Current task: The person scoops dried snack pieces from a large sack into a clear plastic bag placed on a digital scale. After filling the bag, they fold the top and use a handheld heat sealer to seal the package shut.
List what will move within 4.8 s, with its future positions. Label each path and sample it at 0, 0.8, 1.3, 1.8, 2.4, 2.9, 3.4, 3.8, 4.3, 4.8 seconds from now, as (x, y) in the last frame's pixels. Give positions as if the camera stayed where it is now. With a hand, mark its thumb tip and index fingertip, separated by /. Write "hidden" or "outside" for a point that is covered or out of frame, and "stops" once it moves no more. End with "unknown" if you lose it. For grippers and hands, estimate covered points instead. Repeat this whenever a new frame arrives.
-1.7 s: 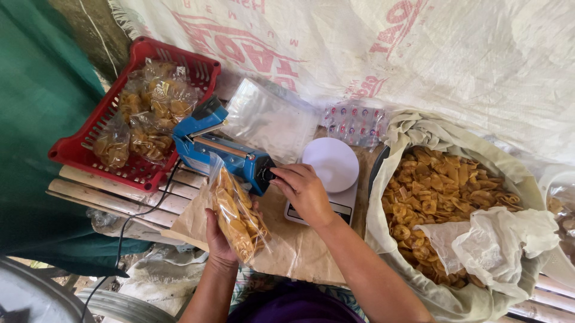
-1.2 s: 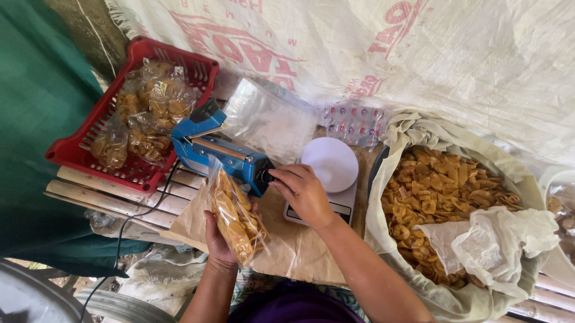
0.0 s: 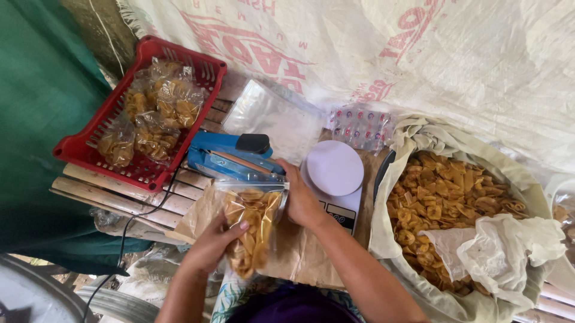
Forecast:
clear plastic bag of banana chips: (251, 224) (232, 203) (231, 204) (231, 202) (232, 200) (231, 204) (230, 204) (231, 204) (235, 207) (256, 211)
left hand: (246, 221)/(242, 210) (232, 186)/(236, 175) (231, 184)/(238, 176) (234, 184)/(240, 176) (234, 184)/(240, 177) (233, 185)/(240, 178) (232, 185)/(239, 179) (231, 184)/(239, 180) (237, 191)/(241, 180) (256, 220)/(258, 185)
right hand: (277, 196)/(279, 158) (280, 156)/(273, 150) (255, 150)/(247, 135) (262, 158)/(254, 141) (265, 161)/(258, 144) (267, 161)/(258, 145) (267, 162)/(257, 145) (267, 162)/(258, 145) (263, 158)/(256, 142) (293, 150)/(288, 146)

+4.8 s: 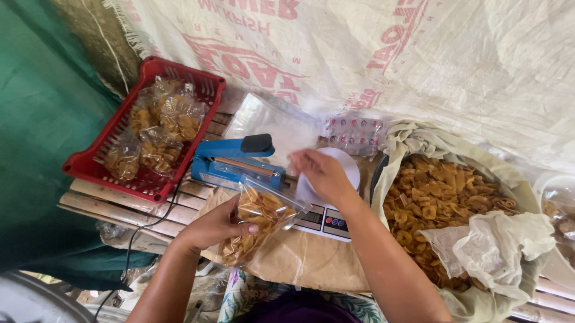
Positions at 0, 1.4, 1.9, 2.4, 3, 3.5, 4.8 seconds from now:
left hand: (258, 228)/(259, 194) (261, 197)/(264, 193) (260, 197)/(263, 191) (256, 197)/(259, 191) (256, 199)/(260, 192) (255, 200)/(258, 194) (270, 220)/(264, 196)
right hand: (291, 159)/(286, 156) (257, 154)/(250, 141) (264, 166)/(257, 148) (264, 167)/(256, 151) (265, 170)/(258, 153) (266, 171)/(258, 153) (262, 155)/(257, 132)

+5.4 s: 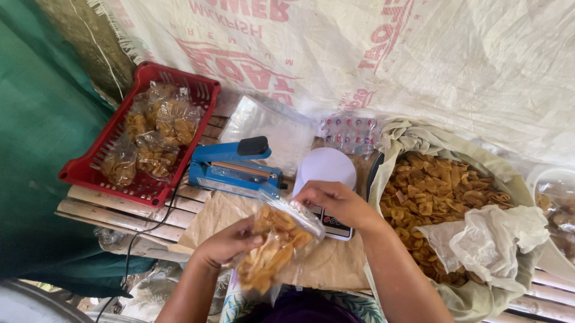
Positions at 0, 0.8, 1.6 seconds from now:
clear plastic bag of banana chips: (276, 244) (258, 217) (256, 215)
left hand: (264, 242)/(278, 220) (255, 221)/(248, 192) (251, 210)/(250, 191)
right hand: (300, 200)/(293, 200) (280, 150)/(278, 144) (259, 170)/(252, 154)

